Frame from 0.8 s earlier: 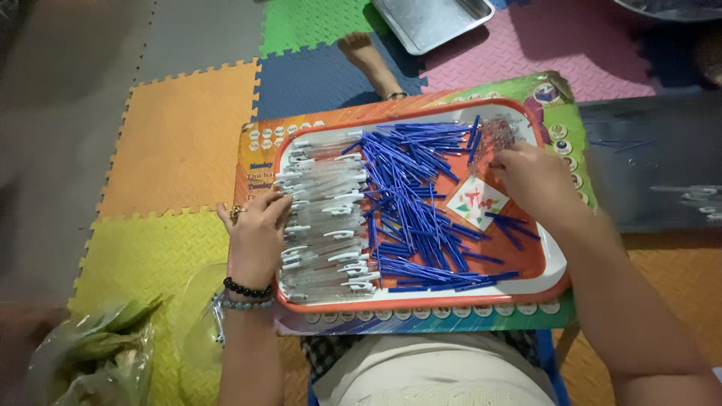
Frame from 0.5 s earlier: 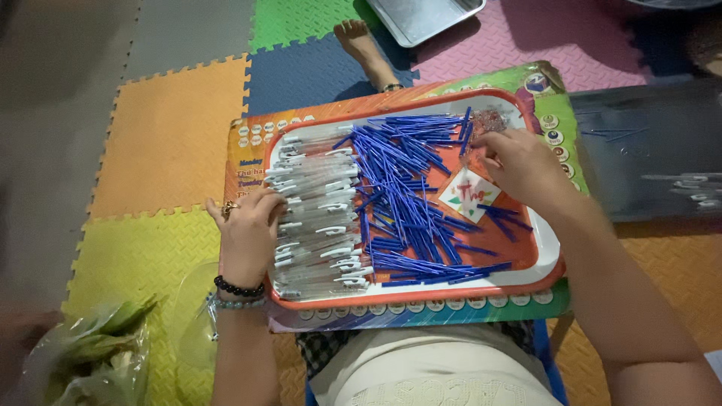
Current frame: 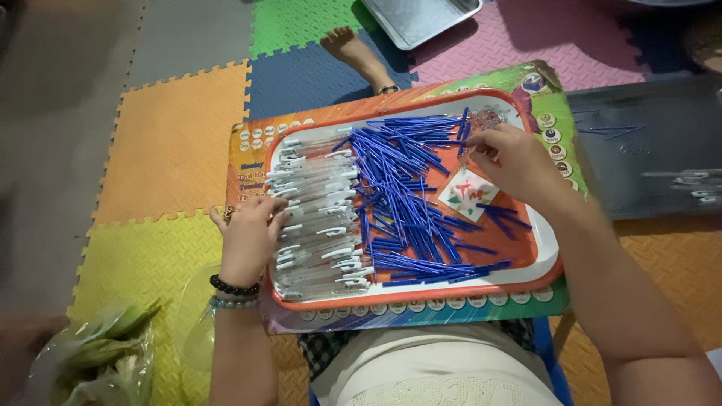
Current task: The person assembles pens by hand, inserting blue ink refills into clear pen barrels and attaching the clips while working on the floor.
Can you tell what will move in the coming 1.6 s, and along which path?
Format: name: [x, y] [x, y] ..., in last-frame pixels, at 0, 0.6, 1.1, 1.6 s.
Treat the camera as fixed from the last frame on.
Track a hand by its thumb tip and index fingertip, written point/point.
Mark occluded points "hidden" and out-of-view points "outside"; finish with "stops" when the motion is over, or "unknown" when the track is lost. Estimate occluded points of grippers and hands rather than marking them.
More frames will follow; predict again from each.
clear pen barrel with white clip: hidden [273, 199] [399, 221] [400, 221]
small metal pen spring: [464, 149] [463, 144] [438, 166] [424, 184]
left hand: [285, 214]/[286, 206] [291, 201]/[280, 184] [414, 199]/[415, 176] [415, 206]/[416, 185]
right hand: [475, 156]/[471, 146] [465, 154]/[468, 144] [442, 172]/[451, 162] [426, 188]/[436, 179]

